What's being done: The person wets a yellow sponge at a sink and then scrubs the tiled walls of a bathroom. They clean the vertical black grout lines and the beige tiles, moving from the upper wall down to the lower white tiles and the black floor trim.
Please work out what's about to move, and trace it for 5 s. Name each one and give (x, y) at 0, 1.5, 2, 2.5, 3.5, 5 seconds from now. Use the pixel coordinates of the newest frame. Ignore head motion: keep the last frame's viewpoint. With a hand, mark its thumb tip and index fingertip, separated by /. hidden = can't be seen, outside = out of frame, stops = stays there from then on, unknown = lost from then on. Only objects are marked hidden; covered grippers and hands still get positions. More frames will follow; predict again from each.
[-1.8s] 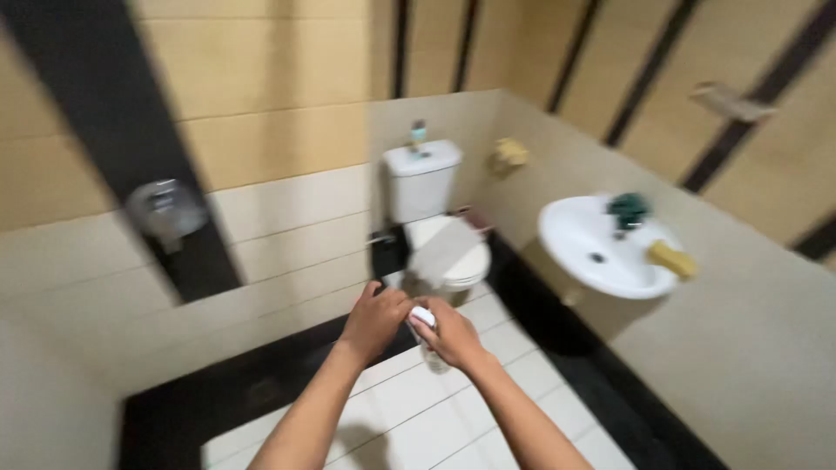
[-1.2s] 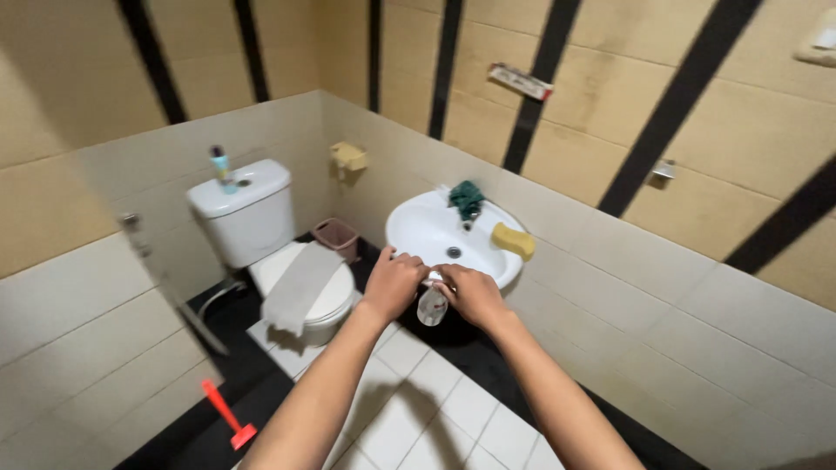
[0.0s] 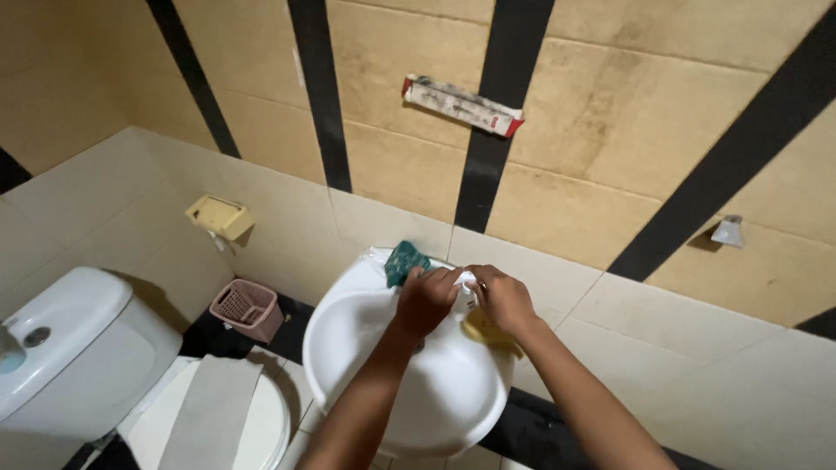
clear soap pump bottle: (464, 294) (437, 213) (439, 210) (420, 216) stops
yellow sponge: (489, 333) (489, 333) (489, 333) (421, 270) (420, 299) (500, 342)
left hand: (457, 286)/(460, 270) (409, 256)/(418, 229) (410, 265)/(415, 239) (400, 300)/(416, 269) (411, 327)/(411, 302) (490, 359)/(494, 330)
right hand: (470, 284)/(468, 271) (423, 243)/(421, 220) (425, 250)/(432, 219) (421, 300)/(426, 269) (419, 330)/(426, 293) (512, 363)/(505, 325)

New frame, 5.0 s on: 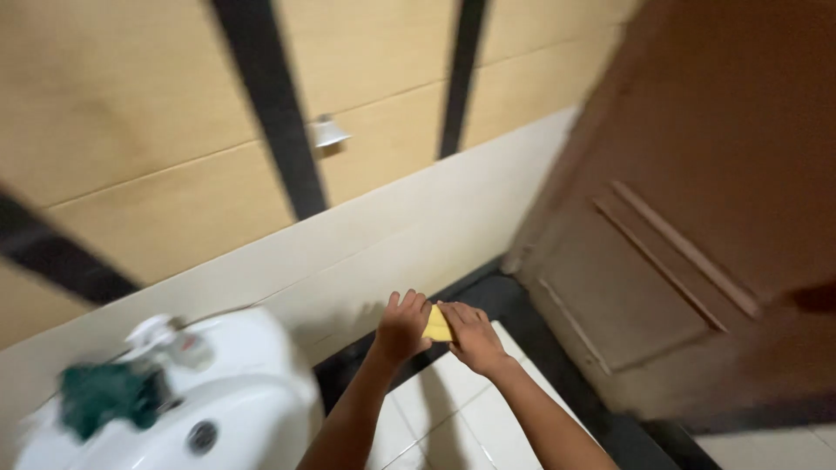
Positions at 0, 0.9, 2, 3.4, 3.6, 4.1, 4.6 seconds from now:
yellow sponge: (436, 324) (638, 312) outside outside outside outside outside
left hand: (426, 342)/(426, 310) (610, 315)/(641, 287) outside outside outside outside outside
right hand: (451, 342)/(439, 304) (640, 336)/(660, 300) outside outside outside outside outside

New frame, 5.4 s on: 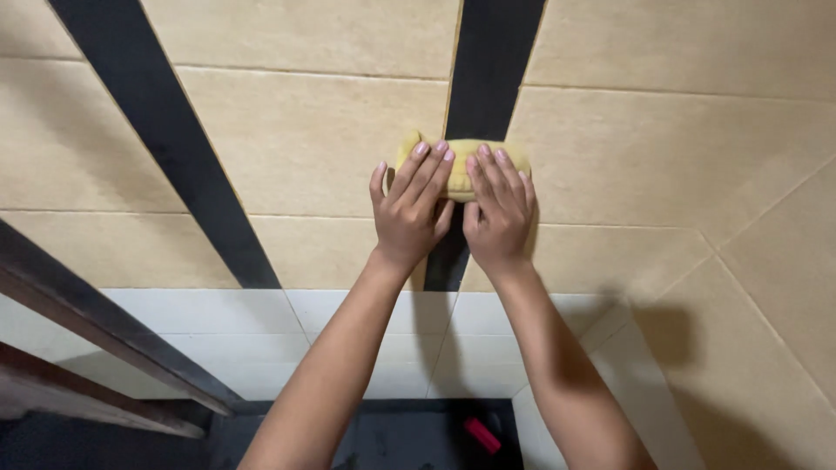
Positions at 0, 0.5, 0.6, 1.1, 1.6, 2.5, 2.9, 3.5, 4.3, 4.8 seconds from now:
yellow sponge: (460, 170) (451, 228) (448, 247) (459, 184) (453, 193) (462, 152) (458, 164) (454, 215) (457, 225) (443, 293)
left hand: (444, 189)/(450, 153) (437, 246)/(443, 217) (434, 265)/(441, 237) (448, 214)/(453, 160) (443, 211)/(448, 186) (448, 183)/(455, 136) (447, 187)/(453, 155) (444, 246)/(448, 202) (445, 244)/(452, 217) (429, 308)/(439, 284)
right hand: (483, 195)/(469, 159) (472, 249)/(458, 220) (469, 267)/(454, 240) (478, 213)/(469, 158) (466, 215)/(454, 182) (487, 184)/(471, 136) (478, 181)/(461, 151) (474, 237)/(459, 202) (475, 244)/(461, 219) (461, 308)/(447, 284)

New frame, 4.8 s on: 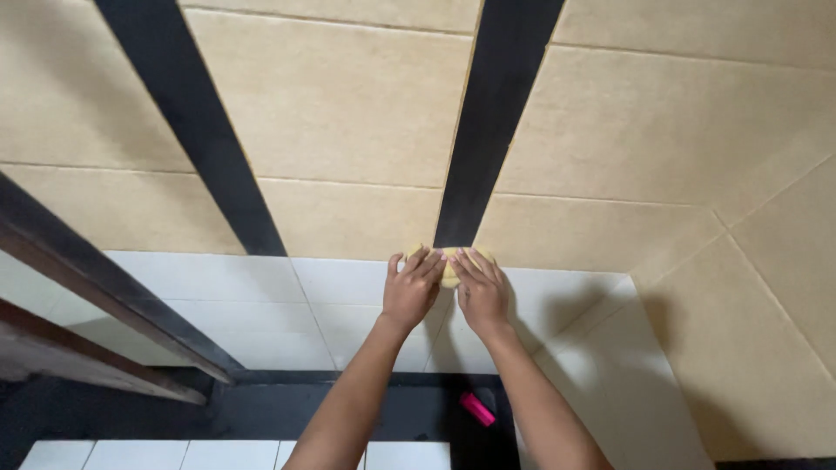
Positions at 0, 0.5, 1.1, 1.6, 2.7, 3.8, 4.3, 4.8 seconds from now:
yellow sponge: (448, 266) (449, 186) (445, 232) (427, 282) (363, 155) (409, 219) (599, 108) (579, 176)
left hand: (434, 281)/(444, 258) (436, 211)/(441, 175) (435, 242)/(440, 226) (417, 298)/(422, 274) (354, 175)/(349, 144) (395, 247)/(399, 205) (580, 145)/(608, 87) (559, 200)/(576, 166)
right hand: (464, 282)/(452, 258) (468, 209)/(455, 180) (460, 247)/(447, 230) (444, 295)/(431, 275) (387, 174)/(366, 154) (430, 246)/(417, 208) (628, 137)/(616, 88) (593, 198)/(584, 166)

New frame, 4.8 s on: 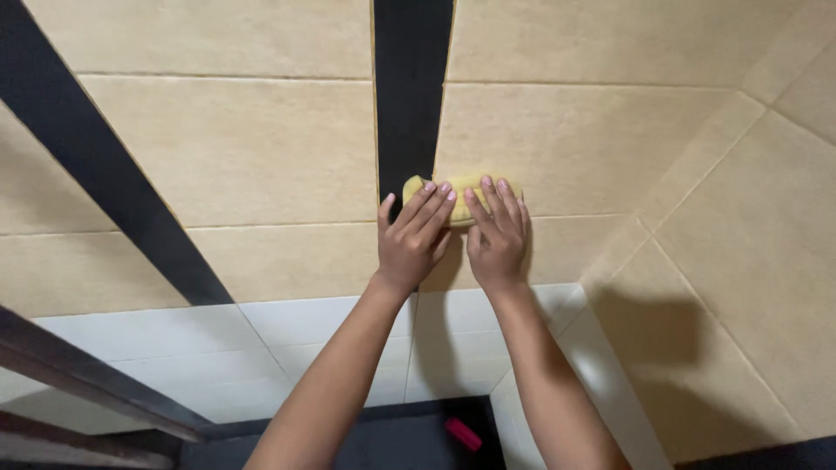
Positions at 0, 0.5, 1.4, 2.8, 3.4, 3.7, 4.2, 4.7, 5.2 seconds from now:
yellow sponge: (461, 201) (460, 236) (501, 178) (489, 230) (529, 126) (518, 151) (517, 176) (517, 195) (516, 214)
left hand: (447, 225)/(452, 193) (447, 254)/(455, 231) (476, 215)/(492, 169) (473, 252)/(484, 230) (501, 146)/(523, 113) (487, 170)/(510, 139) (489, 190)/(510, 164) (495, 208)/(510, 188) (495, 228)/(511, 207)
right hand: (482, 220)/(465, 191) (479, 252)/(465, 229) (529, 203)/(513, 160) (508, 252)/(498, 223) (562, 156)/(548, 113) (544, 176)/(530, 142) (542, 195)/(527, 168) (536, 213)/(523, 191) (535, 231)/(524, 209)

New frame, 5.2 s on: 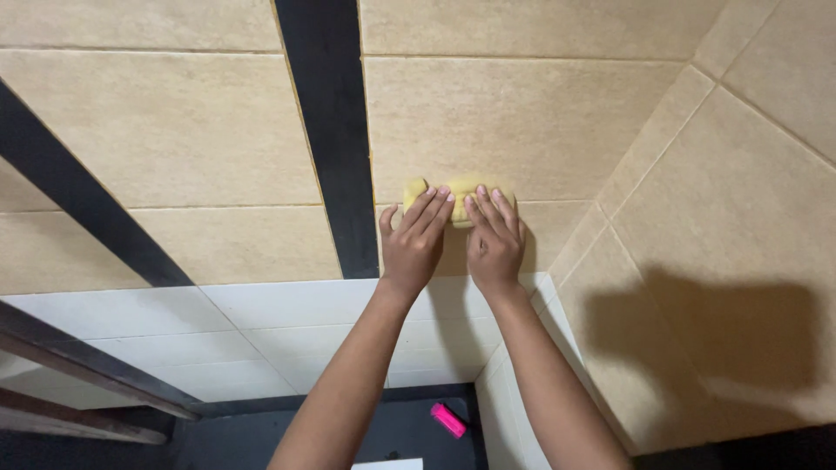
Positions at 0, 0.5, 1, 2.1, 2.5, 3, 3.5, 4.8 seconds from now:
yellow sponge: (458, 204) (454, 227) (452, 248) (465, 241) (525, 84) (505, 189) (498, 243) (383, 112)
left hand: (436, 218)/(450, 197) (435, 240)/(447, 219) (432, 263)/(444, 244) (446, 262)/(455, 236) (492, 114)/(514, 68) (481, 207)/(495, 181) (479, 258)/(492, 235) (380, 162)/(366, 79)
right hand: (480, 220)/(468, 199) (477, 241)/(462, 221) (473, 262)/(460, 244) (479, 266)/(481, 228) (554, 124)/(552, 62) (529, 208)/(519, 173) (516, 260)/(510, 233) (433, 150)/(403, 79)

